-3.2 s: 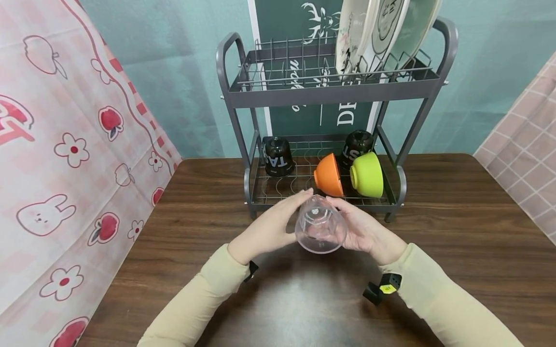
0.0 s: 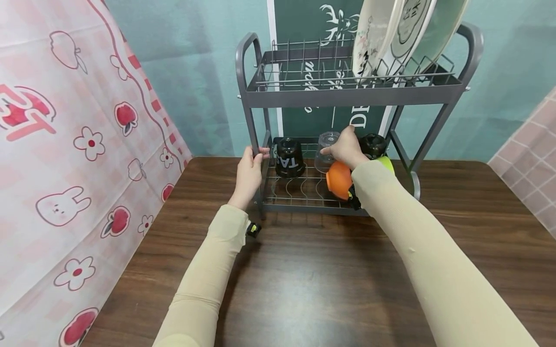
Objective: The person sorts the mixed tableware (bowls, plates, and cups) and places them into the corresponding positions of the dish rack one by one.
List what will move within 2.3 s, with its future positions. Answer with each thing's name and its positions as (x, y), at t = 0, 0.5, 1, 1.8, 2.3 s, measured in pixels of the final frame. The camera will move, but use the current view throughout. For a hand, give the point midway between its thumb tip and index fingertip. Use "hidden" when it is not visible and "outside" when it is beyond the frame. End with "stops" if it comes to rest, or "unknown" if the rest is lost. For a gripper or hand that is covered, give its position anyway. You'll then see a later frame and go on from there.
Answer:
right hand: (345, 134) (345, 137) (346, 139) (340, 132) (330, 155)

